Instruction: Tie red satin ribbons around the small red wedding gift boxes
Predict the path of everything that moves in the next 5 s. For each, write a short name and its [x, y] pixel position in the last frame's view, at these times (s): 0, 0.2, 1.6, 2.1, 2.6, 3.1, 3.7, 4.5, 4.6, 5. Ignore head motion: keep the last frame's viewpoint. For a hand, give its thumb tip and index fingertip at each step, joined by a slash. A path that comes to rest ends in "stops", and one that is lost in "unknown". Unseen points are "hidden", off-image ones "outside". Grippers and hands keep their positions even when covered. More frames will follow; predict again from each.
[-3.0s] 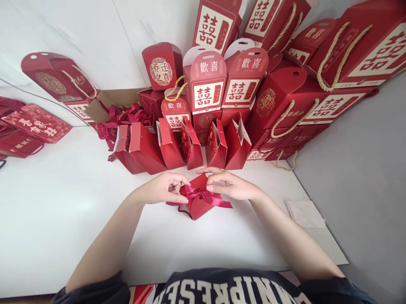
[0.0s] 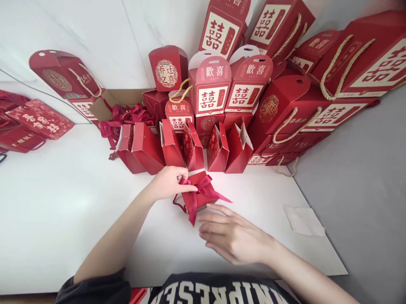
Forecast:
red hexagonal gift box with satin bow: [199, 193] [199, 192] [24, 156] stops
small red floral gift box: [127, 150] [127, 150] [127, 152] [138, 208] [185, 191] [185, 191] [185, 191] [186, 187] [186, 187] [183, 192]
red leather handle strap: hidden hidden hidden hidden hidden hidden [148, 169] [208, 160] [204, 160] [172, 228]
left hand: [199, 189]/[180, 184] [197, 200]/[194, 171] [123, 159]/[120, 145] [144, 200]/[148, 191] [123, 158]/[126, 162] unknown
right hand: [209, 245]/[203, 245] [213, 242]/[210, 243] [222, 216]/[224, 222] [220, 217]/[223, 223] [214, 220]/[216, 226] [208, 219]/[211, 226] [206, 190]/[200, 172] [221, 172]/[216, 172] [219, 172]/[214, 172] [196, 204]/[199, 211]

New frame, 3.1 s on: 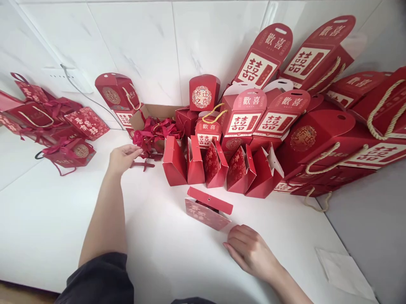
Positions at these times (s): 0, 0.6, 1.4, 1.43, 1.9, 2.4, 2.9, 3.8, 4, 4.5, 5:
small red floral gift box: [208, 209] [208, 209] [211, 204] [211, 204] [208, 209] [214, 212] [222, 204] [222, 202] [222, 202] [220, 204] [227, 203]
red leather handle strap: hidden [186, 181] [244, 182] [239, 180] [203, 248] [208, 242] [218, 188] [238, 170] [248, 176] [235, 185] [273, 228]
right hand: [229, 244]/[232, 253] [245, 214]/[242, 194] [258, 196]/[252, 195] [256, 196]/[250, 195] [228, 226]/[229, 234] [237, 230]/[236, 237] [241, 201]/[240, 201] [235, 191]/[235, 189] [231, 196]/[233, 194] [227, 196]/[228, 197] [250, 208]/[245, 207]

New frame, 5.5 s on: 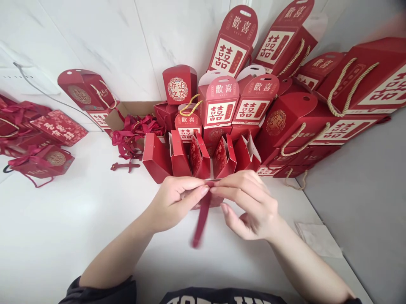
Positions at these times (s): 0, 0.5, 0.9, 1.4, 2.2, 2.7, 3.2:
red leather handle strap: [202, 217] [210, 221] [209, 218] [209, 230] [193, 217] [206, 227] [193, 196]
left hand: [208, 192]/[214, 198] [209, 196]/[216, 186] [209, 193]/[217, 198] [212, 189]/[212, 210] [201, 191]/[207, 179] [208, 194]/[212, 183] [206, 186]/[212, 178]
right hand: [222, 204]/[214, 196] [222, 193]/[221, 201] [228, 197]/[222, 198] [221, 202]/[211, 197] [216, 198]/[214, 203] [223, 202]/[222, 200] [217, 189]/[212, 191]

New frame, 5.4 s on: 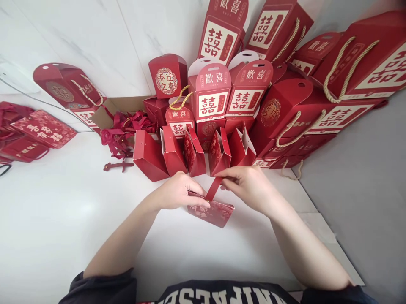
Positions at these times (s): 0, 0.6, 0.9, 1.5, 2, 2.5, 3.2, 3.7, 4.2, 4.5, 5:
small red floral gift box: [211, 210] [210, 206] [210, 207] [210, 210] [210, 210] [211, 211] [209, 209] [210, 204] [206, 196] [200, 191] [204, 193]
red leather handle strap: [213, 188] [209, 189] [207, 191] [204, 197] [204, 195] [205, 194] [201, 195] [208, 188] [200, 176] [200, 167] [206, 168]
left hand: [212, 207]/[202, 211] [211, 206]/[200, 196] [209, 205]/[199, 196] [208, 211]/[201, 203] [208, 210]/[198, 202] [208, 209]/[196, 201] [206, 206]/[199, 200] [210, 194]/[200, 175] [204, 182]/[202, 188] [200, 176]/[195, 184] [203, 179]/[204, 182]
right hand: [225, 178]/[215, 181] [216, 189]/[209, 194] [218, 191]/[209, 198] [212, 200]/[209, 199] [213, 198]/[208, 199] [213, 195]/[209, 198] [212, 197]/[207, 197] [214, 193]/[213, 195] [214, 179]/[213, 187] [211, 176]/[210, 181] [205, 171]/[210, 175]

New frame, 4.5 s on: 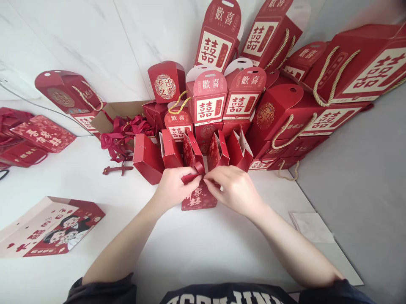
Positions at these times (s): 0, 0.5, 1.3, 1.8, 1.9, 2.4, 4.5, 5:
red leather handle strap: [199, 169] [205, 170] [204, 173] [203, 176] [204, 175] [205, 179] hidden hidden
left hand: [199, 178]/[194, 186] [202, 181]/[203, 184] [199, 181]/[195, 190] [203, 185]/[197, 192] [200, 183]/[195, 192] [203, 188]/[202, 185] unknown
right hand: [210, 178]/[209, 183] [204, 173]/[209, 177] [208, 182]/[212, 178] [211, 182]/[212, 183] [210, 181]/[212, 181] [213, 184]/[210, 180] [234, 178]/[226, 179] [230, 177]/[223, 178]

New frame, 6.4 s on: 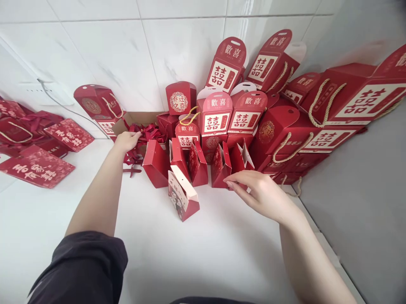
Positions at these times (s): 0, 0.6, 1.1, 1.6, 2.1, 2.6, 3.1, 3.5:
tan leather handle strap with gold stud: hidden [130, 127] [129, 121] [199, 186] [206, 186] [216, 200] [221, 186] [218, 188]
left hand: [141, 133]/[141, 139] [135, 130]/[129, 124] [126, 124]/[135, 124] [204, 202]/[211, 193] [214, 204]/[225, 201] [219, 215]/[221, 214] [216, 199]/[214, 195] [213, 194]/[222, 187]
right hand: [234, 183]/[227, 187] [231, 183]/[225, 187] [229, 184]/[223, 187] [221, 211]/[218, 190] [227, 212]/[225, 209] [228, 214]/[223, 211] [225, 195]/[226, 197] [222, 199]/[218, 193]

